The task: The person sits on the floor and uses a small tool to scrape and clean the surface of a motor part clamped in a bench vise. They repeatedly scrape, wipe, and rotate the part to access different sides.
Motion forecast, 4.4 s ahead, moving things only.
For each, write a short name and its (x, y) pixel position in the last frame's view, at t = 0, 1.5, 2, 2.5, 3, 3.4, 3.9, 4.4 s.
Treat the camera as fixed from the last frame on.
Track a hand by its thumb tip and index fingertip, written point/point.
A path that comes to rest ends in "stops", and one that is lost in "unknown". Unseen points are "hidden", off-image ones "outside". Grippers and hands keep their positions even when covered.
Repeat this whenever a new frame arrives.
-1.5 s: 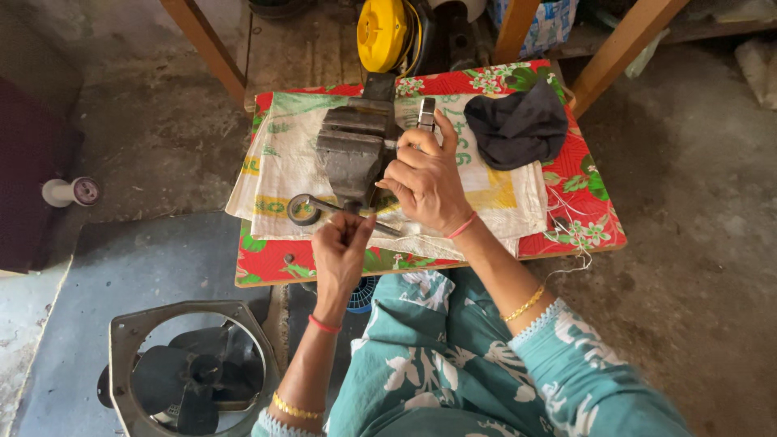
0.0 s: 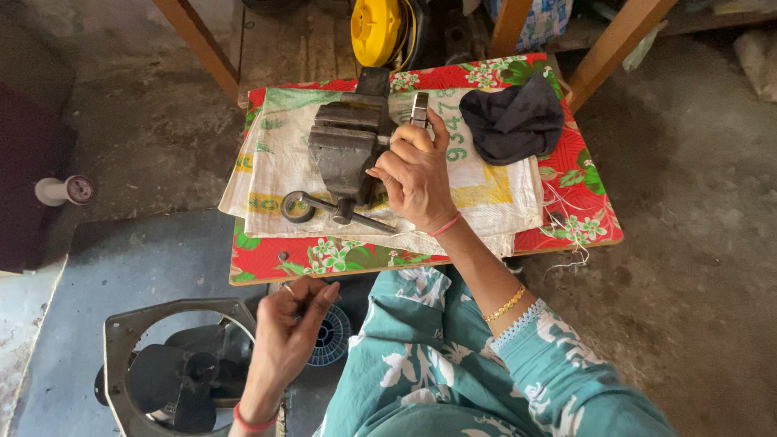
thin copper wire: (336, 280) hidden hidden hidden hidden hidden (397, 152) (374, 213)
left hand: (332, 291)/(334, 299) (376, 148)/(380, 167) (264, 189)/(193, 161) (355, 267)/(395, 150) (292, 163)/(277, 73) (400, 140)/(400, 168) (394, 148)/(393, 153) (366, 219)/(363, 220)
right hand: (367, 171)/(385, 172) (366, 167)/(380, 168) (363, 167)/(378, 168) (373, 169)/(365, 169) (364, 170)/(379, 170) (376, 180)/(373, 171) (348, 270)/(334, 265) (387, 198)/(383, 184)

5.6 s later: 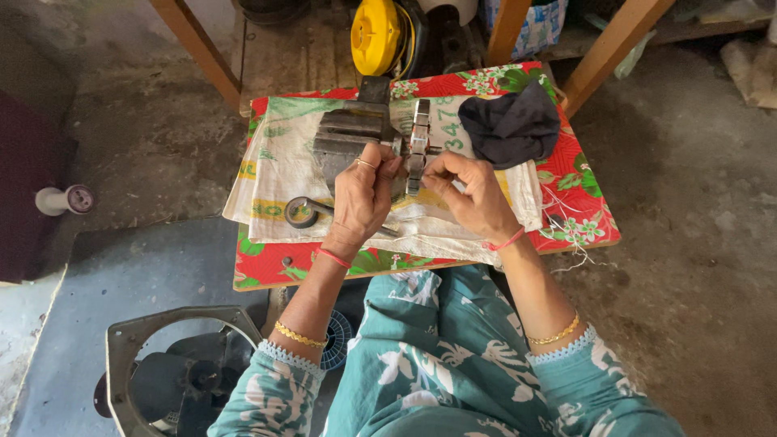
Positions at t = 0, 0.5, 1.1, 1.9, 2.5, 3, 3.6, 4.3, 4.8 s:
thin copper wire: (410, 170) (410, 155) (381, 153) (387, 191) (414, 168) (414, 168) (404, 155) (367, 200) (389, 199)
left hand: (394, 158)/(389, 161) (392, 154)/(392, 160) (322, 158)/(318, 168) (384, 173)/(391, 177) (392, 171)/(393, 171) (395, 170)/(391, 172) (380, 154)/(377, 164) (359, 202)/(353, 206) (388, 188)/(390, 191)
right hand: (426, 180)/(431, 182) (431, 158)/(438, 160) (443, 149)/(445, 144) (389, 198)/(388, 193) (429, 172)/(429, 171) (431, 171)/(435, 169) (430, 155)/(435, 152) (383, 199)/(376, 179) (390, 212)/(393, 206)

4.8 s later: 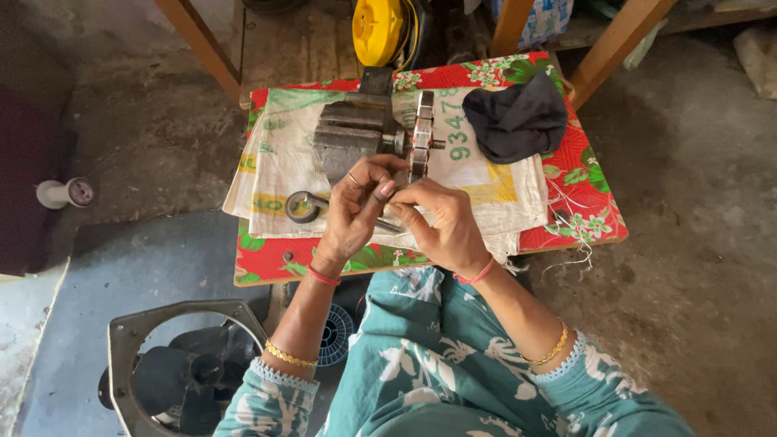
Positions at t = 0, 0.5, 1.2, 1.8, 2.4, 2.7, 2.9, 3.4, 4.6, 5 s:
thin copper wire: (391, 194) (407, 184) (414, 172) (415, 145) (379, 183) (367, 215) (397, 194) (415, 177) (391, 150) (371, 219)
left hand: (390, 182)/(392, 185) (402, 178)/(401, 173) (396, 164)/(395, 166) (397, 142)/(392, 151) (364, 190)/(356, 200) (362, 199)/(354, 199) (399, 180)/(398, 184) (401, 169)/(396, 170) (345, 154)/(337, 166) (364, 227)/(358, 229)
right hand: (392, 207)/(395, 201) (415, 190)/(418, 183) (426, 180)/(435, 174) (428, 149)/(442, 150) (401, 191)/(399, 174) (375, 219)/(378, 212) (397, 207)/(403, 206) (426, 182)/(435, 180) (443, 148)/(445, 143) (379, 217)/(371, 200)

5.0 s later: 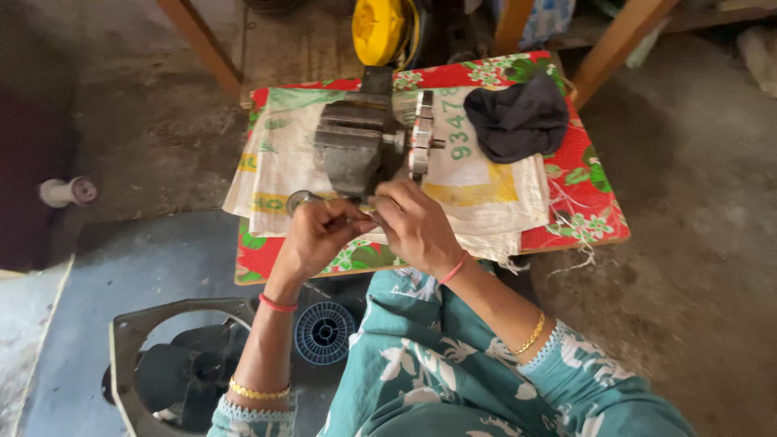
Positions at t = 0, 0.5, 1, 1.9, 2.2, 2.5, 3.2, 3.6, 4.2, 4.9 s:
thin copper wire: (371, 218) (401, 190) (419, 164) (389, 148) (369, 191) (381, 208) (423, 172) (429, 153) (425, 153) (422, 158)
left hand: (364, 227)/(359, 229) (403, 167)/(406, 175) (401, 160)/(395, 163) (339, 150)/(335, 160) (342, 188)/(340, 194) (376, 204)/(367, 206) (409, 169)/(402, 167) (403, 158)/(399, 159) (396, 160)/(394, 164) (396, 170)/(378, 182)
right hand: (379, 216)/(372, 200) (400, 209)/(404, 209) (434, 169)/(437, 173) (442, 142)/(444, 141) (397, 189)/(398, 169) (391, 207)/(385, 193) (441, 175)/(451, 173) (452, 155)/(459, 155) (454, 150)/(461, 154) (448, 146)/(456, 148)

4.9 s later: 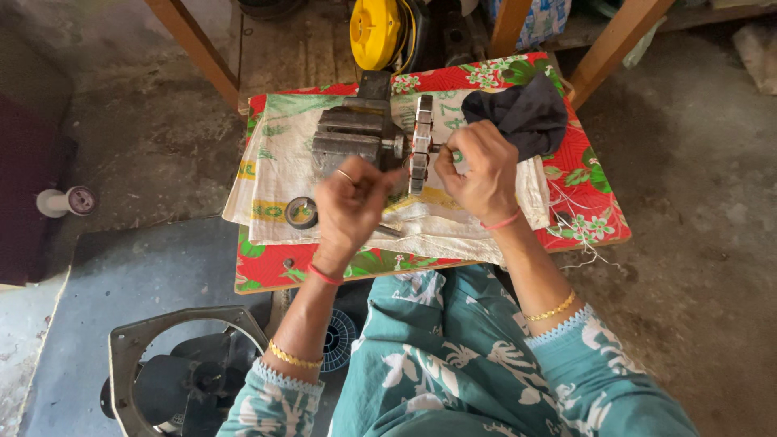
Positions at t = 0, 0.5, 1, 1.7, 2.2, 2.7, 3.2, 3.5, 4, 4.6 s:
thin copper wire: (421, 161) (392, 150) (344, 149) hidden hidden hidden hidden hidden hidden hidden
left hand: (395, 174)/(378, 187) (348, 155)/(335, 171) (331, 153)/(320, 167) (336, 171)/(315, 148) (427, 191)/(402, 155) (420, 180)/(409, 158) (410, 172)/(401, 158) (430, 152)/(398, 113) (421, 149)/(411, 131) (414, 148)/(411, 130)
right hand: (447, 150)/(455, 151) (439, 154)/(446, 149) (396, 175)/(411, 129) (433, 150)/(437, 116) (433, 157)/(433, 144) (434, 160)/(433, 151) (437, 151)/(435, 146) (434, 131)/(432, 139) (433, 135)/(433, 141) (446, 147)/(437, 144)

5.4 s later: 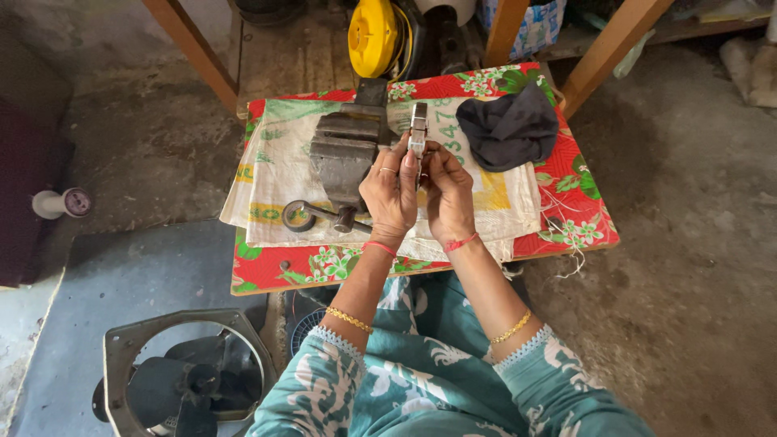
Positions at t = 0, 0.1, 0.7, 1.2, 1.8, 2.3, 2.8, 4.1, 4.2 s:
thin copper wire: hidden hidden hidden hidden (390, 174) (389, 183) (388, 183) (404, 182) (404, 182)
left hand: (409, 153)/(409, 134) (410, 151)/(409, 133) (413, 153)/(411, 136) (412, 155)/(411, 134) (390, 178)/(396, 165) (389, 184)/(402, 174) (390, 183)/(399, 174) (384, 181)/(391, 186) (383, 181)/(390, 187)
right hand: (435, 157)/(426, 150) (433, 162)/(427, 157) (424, 176)/(424, 163) (412, 150)/(433, 108) (397, 128)/(419, 92) (404, 138)/(418, 96) (405, 136)/(420, 92) (425, 180)/(423, 181) (432, 174)/(431, 176)

